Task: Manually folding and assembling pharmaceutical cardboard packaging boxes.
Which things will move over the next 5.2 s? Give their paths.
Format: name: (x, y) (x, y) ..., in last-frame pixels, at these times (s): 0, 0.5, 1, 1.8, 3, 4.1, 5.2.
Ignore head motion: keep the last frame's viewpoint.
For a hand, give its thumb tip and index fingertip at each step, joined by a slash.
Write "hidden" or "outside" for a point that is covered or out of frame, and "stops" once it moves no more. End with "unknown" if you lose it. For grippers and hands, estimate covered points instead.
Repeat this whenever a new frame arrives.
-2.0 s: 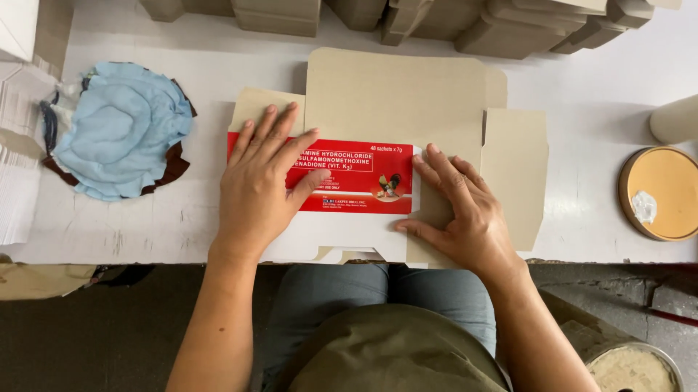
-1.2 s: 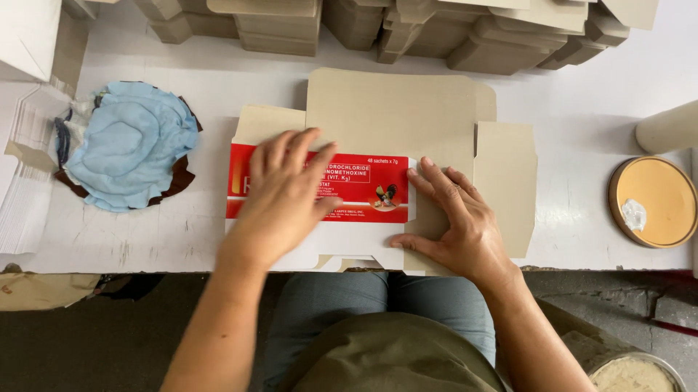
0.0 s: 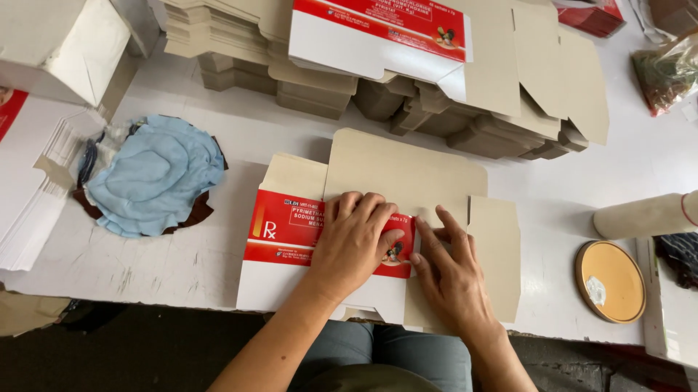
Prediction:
red and white flat medicine carton: (387, 229) (389, 232) (379, 231) (376, 232) (380, 235) (383, 237) (370, 235)
left hand: (402, 234)/(391, 208) (403, 234)/(393, 209) (393, 235)/(385, 209) (396, 236)/(383, 212) (396, 238)/(389, 212) (399, 237)/(391, 214) (386, 228)/(382, 216)
right hand: (414, 255)/(418, 221) (411, 294)/(418, 255) (485, 299)/(513, 269) (583, 310)/(602, 296) (428, 265)/(416, 246) (440, 288)/(429, 266) (434, 258)/(458, 217)

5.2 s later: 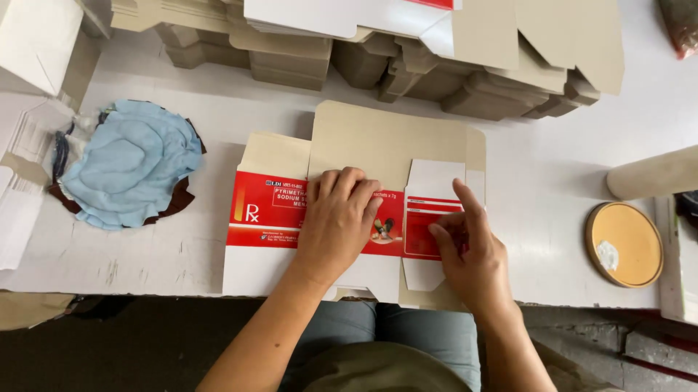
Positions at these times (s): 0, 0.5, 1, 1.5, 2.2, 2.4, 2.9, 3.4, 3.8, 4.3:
light blue cloth pad: (129, 164) (129, 164) (129, 164) (129, 164) (129, 164) (129, 164) (237, 150) (338, 216) (331, 255) (283, 216)
left hand: (381, 199)/(377, 187) (387, 199)/(381, 183) (390, 202)/(382, 183) (391, 204)/(383, 183) (386, 210)/(379, 189) (360, 195)/(365, 157) (252, 163)/(276, 122) (386, 230)/(394, 191) (382, 280)/(372, 264) (312, 239)/(351, 226)
right hand: (435, 230)/(459, 185) (395, 242)/(424, 186) (378, 268)/(422, 188) (378, 273)/(417, 189) (419, 229)/(428, 182) (419, 232)/(429, 183) (415, 232)/(433, 181) (416, 234)/(429, 186) (417, 233)/(428, 187) (411, 235)/(427, 185)

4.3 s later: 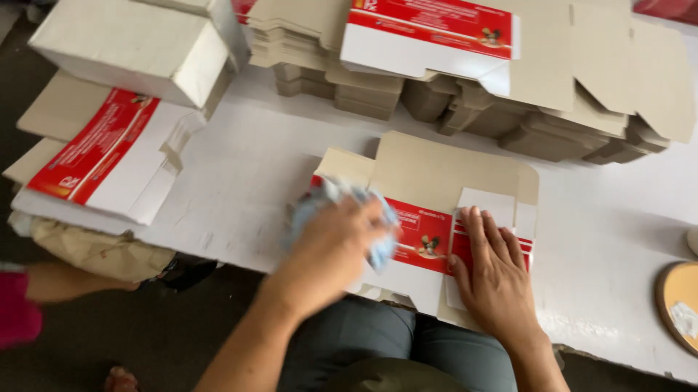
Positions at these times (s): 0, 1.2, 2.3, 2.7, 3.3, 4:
light blue cloth pad: (340, 223) (263, 169) stops
red and white flat medicine carton: (499, 44) (500, 29) (432, 227) (432, 227) (432, 222) (427, 224)
left hand: (362, 241)/(397, 235) (456, 275)/(451, 226) (433, 272)/(435, 247) (286, 172)/(291, 146) (384, 220)/(376, 192) (432, 214)/(436, 191)
right hand: (454, 254)/(473, 208) (509, 107)/(528, 35) (454, 254)/(466, 207) (428, 270)/(466, 207) (425, 276)/(468, 206) (419, 276)/(452, 209)

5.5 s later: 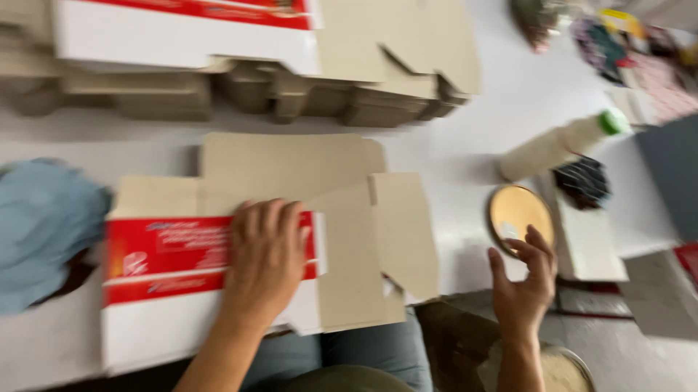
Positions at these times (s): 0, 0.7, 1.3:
right hand: (488, 252)/(505, 243) (329, 246)/(306, 219) (346, 302)/(317, 283)

